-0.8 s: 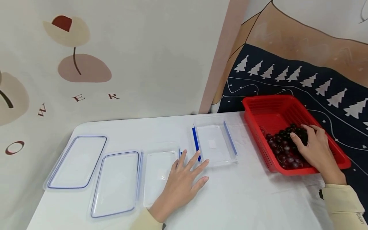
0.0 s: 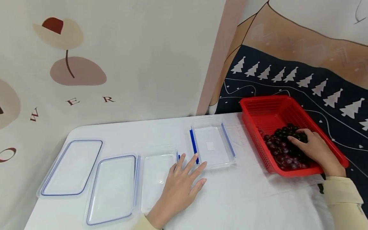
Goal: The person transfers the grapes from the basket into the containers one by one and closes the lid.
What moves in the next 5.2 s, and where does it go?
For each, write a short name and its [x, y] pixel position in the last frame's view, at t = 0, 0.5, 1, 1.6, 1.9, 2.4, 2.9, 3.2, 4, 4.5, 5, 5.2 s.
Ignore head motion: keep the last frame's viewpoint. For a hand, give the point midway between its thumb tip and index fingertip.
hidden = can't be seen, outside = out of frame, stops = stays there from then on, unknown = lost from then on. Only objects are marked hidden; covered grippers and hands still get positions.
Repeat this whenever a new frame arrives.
bunch of dark green-black grapes: [296, 139] [298, 140] [304, 136] [298, 129] [288, 128] [268, 128] [244, 132] [229, 136] [209, 145] [202, 139] stops
right hand: [292, 135] [302, 134] [318, 128] [316, 118] [302, 116] [279, 114] [254, 116] [236, 119] [211, 128] [205, 123] [209, 129] [209, 129]

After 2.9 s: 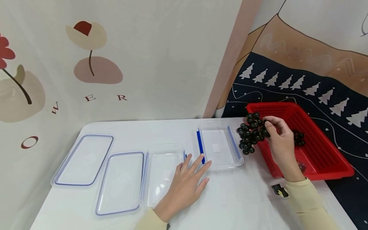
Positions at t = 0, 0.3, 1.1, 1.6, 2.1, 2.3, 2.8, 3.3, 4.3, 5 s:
bunch of dark green-black grapes: [252, 133] [237, 136] [218, 144] [212, 139] [212, 139] [211, 139] [210, 139] [210, 139] stops
right hand: [261, 120] [243, 122] [218, 130] [212, 125] [215, 131] [215, 131] [212, 133] [213, 130] [203, 135] [200, 133]

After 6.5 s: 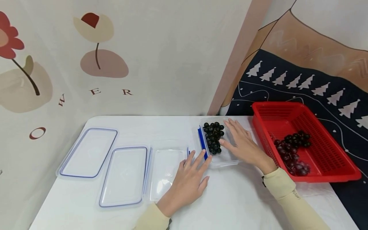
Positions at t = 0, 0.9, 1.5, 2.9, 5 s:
right hand: [217, 131] [245, 130] [265, 130] [286, 133] unknown

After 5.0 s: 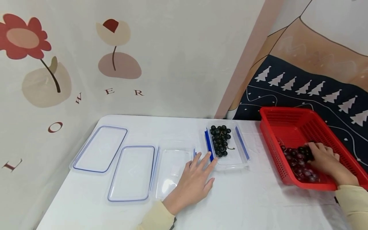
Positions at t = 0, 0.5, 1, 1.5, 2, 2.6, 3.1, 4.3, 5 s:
bunch of dark green-black grapes: hidden hidden hidden [309, 142] [319, 136] [305, 133] [292, 132] [250, 139] [238, 143]

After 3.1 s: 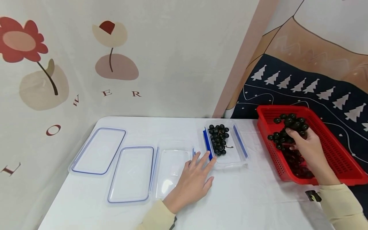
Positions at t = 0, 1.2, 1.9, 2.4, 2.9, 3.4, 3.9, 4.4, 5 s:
bunch of dark green-black grapes: [288, 130] [247, 137] [236, 142] [232, 145] [232, 146] [229, 147] [228, 147] [228, 146] [225, 147]
right hand: [285, 128] [244, 135] [235, 145] [231, 149] [233, 140] [230, 144] [229, 144] [231, 141] [221, 137]

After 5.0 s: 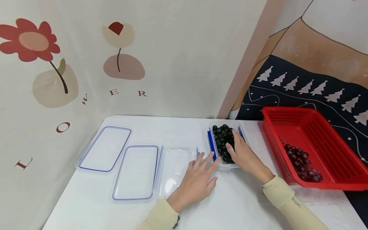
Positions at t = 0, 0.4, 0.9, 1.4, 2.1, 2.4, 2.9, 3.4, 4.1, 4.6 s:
left hand: [214, 168] [214, 168] [204, 170] [194, 174] [184, 180] [177, 178] [169, 179] [164, 179] stops
right hand: [226, 137] [220, 142] [219, 145] [225, 149] [242, 150] [253, 150] [262, 152] [269, 151] [278, 149] [288, 148]

